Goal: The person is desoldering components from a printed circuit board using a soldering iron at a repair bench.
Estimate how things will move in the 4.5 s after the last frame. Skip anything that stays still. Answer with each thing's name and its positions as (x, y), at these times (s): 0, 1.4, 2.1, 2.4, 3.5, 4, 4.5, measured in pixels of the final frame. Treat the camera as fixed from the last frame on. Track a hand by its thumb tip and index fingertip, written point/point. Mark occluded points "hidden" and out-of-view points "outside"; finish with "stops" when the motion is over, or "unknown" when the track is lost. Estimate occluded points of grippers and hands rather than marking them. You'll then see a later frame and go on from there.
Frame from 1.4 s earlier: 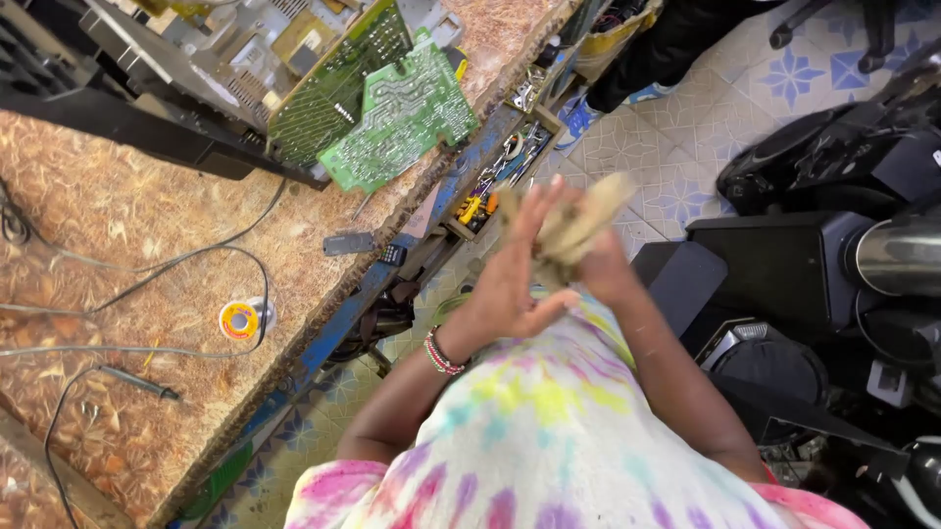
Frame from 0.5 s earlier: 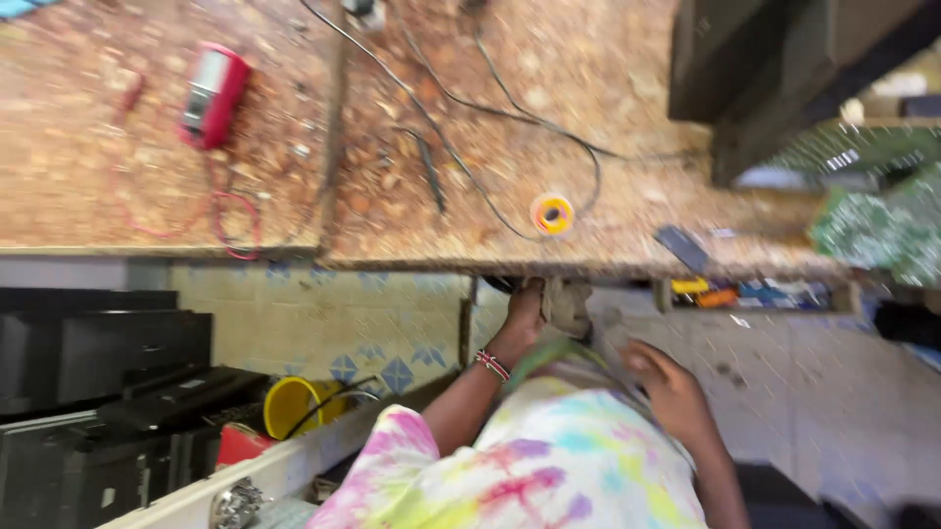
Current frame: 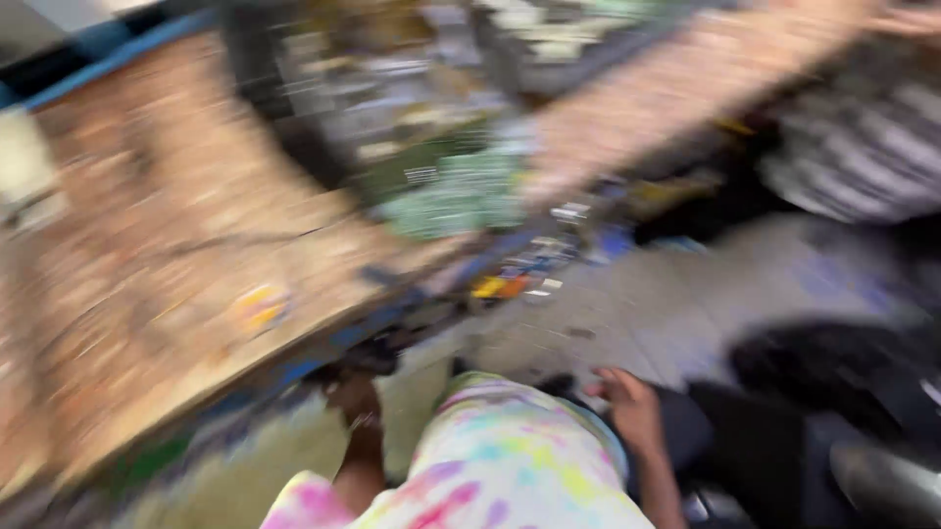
small tub of yellow flux paste: hidden outside outside outside (647, 337) (429, 391) (314, 332)
left hand: (365, 370)/(344, 371) outside unknown
right hand: (610, 377)/(593, 373) outside outside outside (661, 349)/(612, 322) (474, 372)/(408, 373) (353, 331)/(346, 319)

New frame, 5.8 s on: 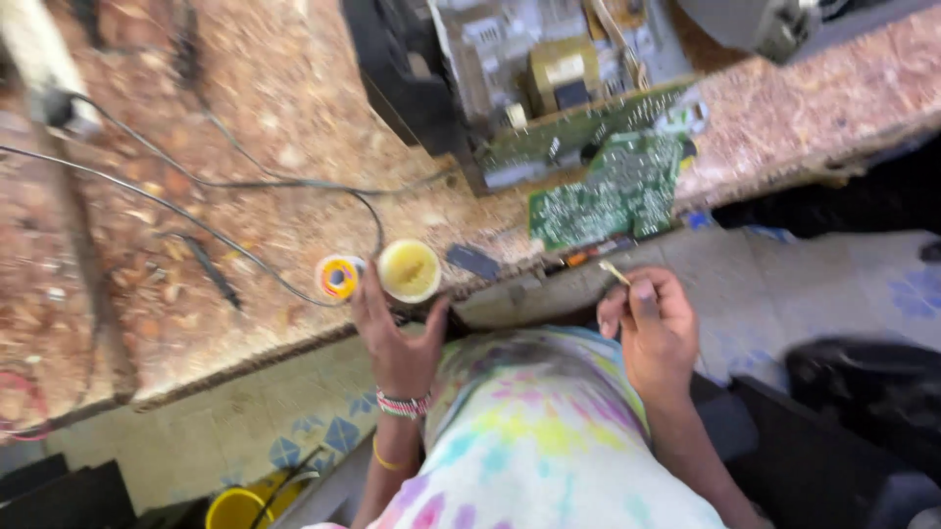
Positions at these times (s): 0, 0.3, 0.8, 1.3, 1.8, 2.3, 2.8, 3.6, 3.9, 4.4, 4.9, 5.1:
thin wooden matchstick: (616, 273) (626, 269) (613, 267) (600, 258) (600, 257) (599, 256) (602, 258) (612, 254) stops
left hand: (450, 299)/(367, 261) (419, 317)/(382, 282) (559, 319)/(559, 303) (534, 309)/(541, 295) (541, 312)/(547, 299) (536, 311)/(545, 300) (534, 306)/(543, 295) (533, 303)/(540, 294) stops
right hand: (642, 284)/(628, 283) (655, 280)/(636, 279) (634, 279)/(618, 280) (615, 275)/(612, 271) (615, 274)/(609, 270) (613, 275)/(612, 271) (620, 273)/(614, 271) (628, 272)/(623, 268) stops

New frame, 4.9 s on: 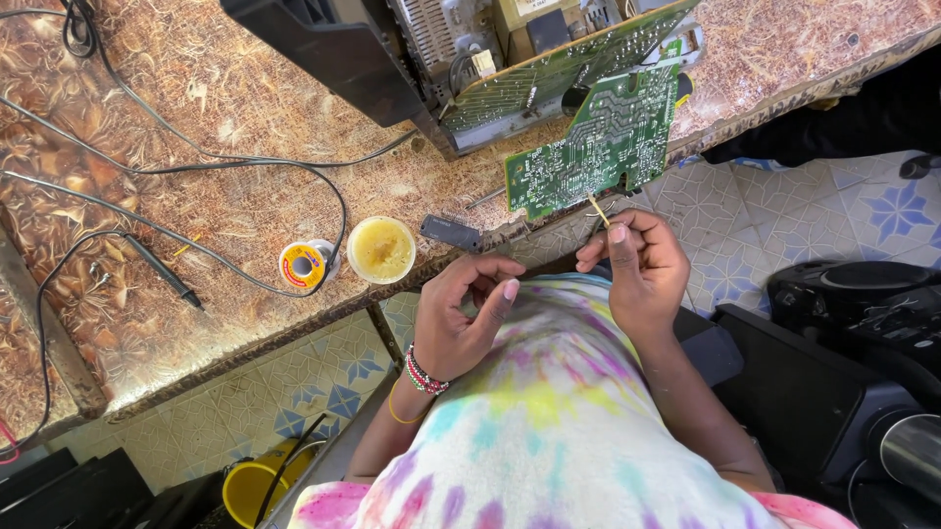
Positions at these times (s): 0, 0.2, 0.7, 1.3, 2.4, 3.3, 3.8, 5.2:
thin wooden matchstick: (600, 212) (603, 211) (601, 213) (615, 212) (477, 309) (400, 256) (382, 251) (348, 220)
left hand: (509, 279)/(516, 265) (510, 279)/(517, 265) (507, 280)/(514, 268) (511, 282)/(517, 270) (499, 316)/(503, 302) (418, 274)/(442, 277) (387, 268)/(419, 252) outside
right hand: (617, 229)/(610, 227) (622, 229)/(613, 227) (621, 228)/(608, 228) (638, 230)/(624, 228) (508, 305)/(503, 308) (527, 278)/(511, 291) (528, 280)/(509, 296) (571, 261)/(548, 268)

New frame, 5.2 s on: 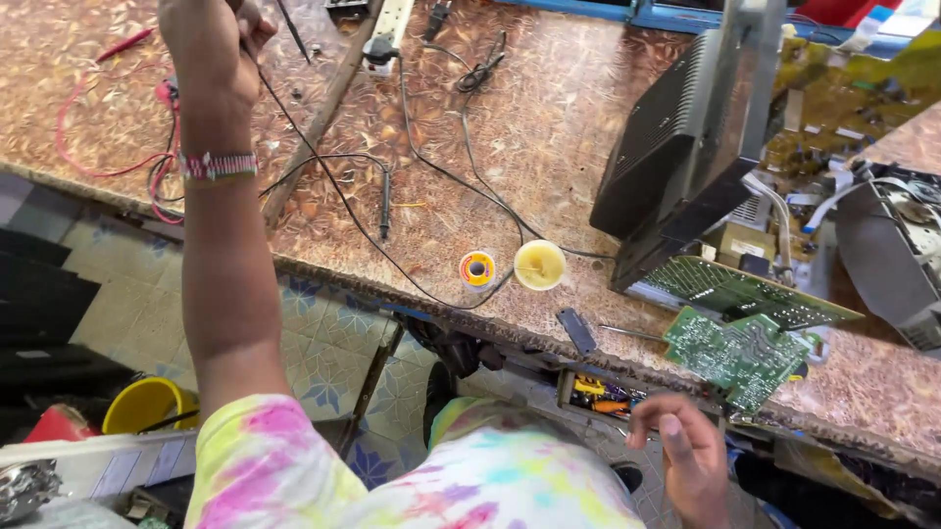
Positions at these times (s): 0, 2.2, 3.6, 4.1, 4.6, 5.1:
corded soldering iron: hidden outside outside outside outside (834, 512)
right hand: (666, 417)/(635, 414) outside outside outside outside outside/(847, 520)

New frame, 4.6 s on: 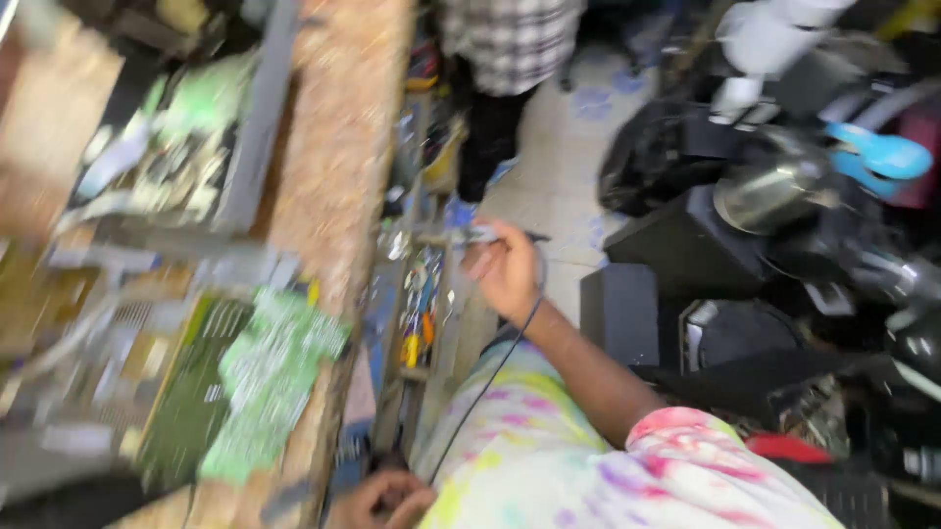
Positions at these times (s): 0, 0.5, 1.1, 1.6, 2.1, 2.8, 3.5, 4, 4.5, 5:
corded soldering iron: (473, 235) (437, 243) (407, 342) (412, 340) stops
left hand: (433, 495)/(424, 498) (314, 507)/(321, 494) (282, 477)/(213, 491) (283, 456)/(202, 477) (274, 459)/(206, 472) (273, 463)/(209, 472) outside outside stops
right hand: (495, 226)/(478, 228) (449, 229)/(440, 238) (411, 338)/(412, 323) (418, 332)/(415, 324) (419, 332)/(416, 324) (419, 332)/(417, 324) (429, 331)/(417, 326) (422, 330)/(412, 325) stops

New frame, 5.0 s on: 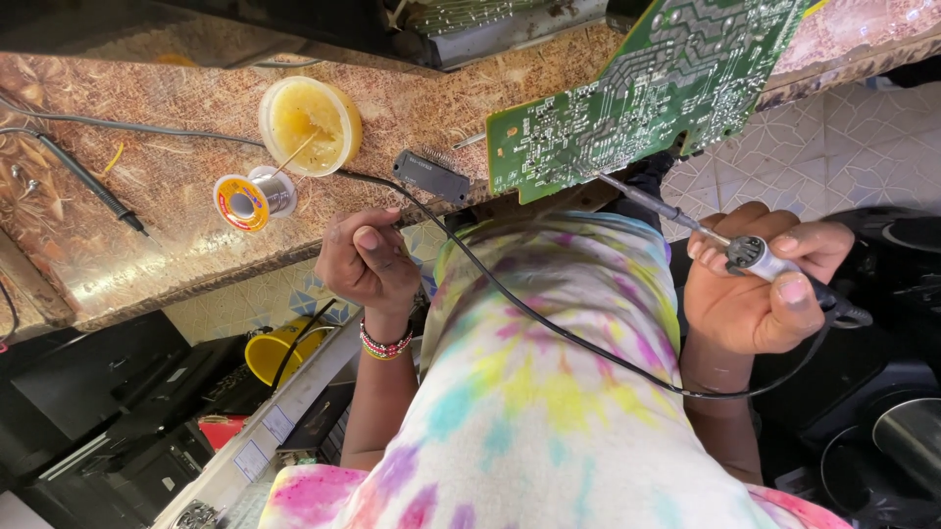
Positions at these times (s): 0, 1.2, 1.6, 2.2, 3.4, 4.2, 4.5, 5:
left hand: (360, 235)/(392, 214) (365, 232)/(394, 215) (368, 224)/(396, 212) (372, 217)/(396, 209) stops
right hand: (783, 275)/(779, 250) (784, 270)/(777, 246) (797, 272)/(784, 247) (791, 261)/(775, 234) stops

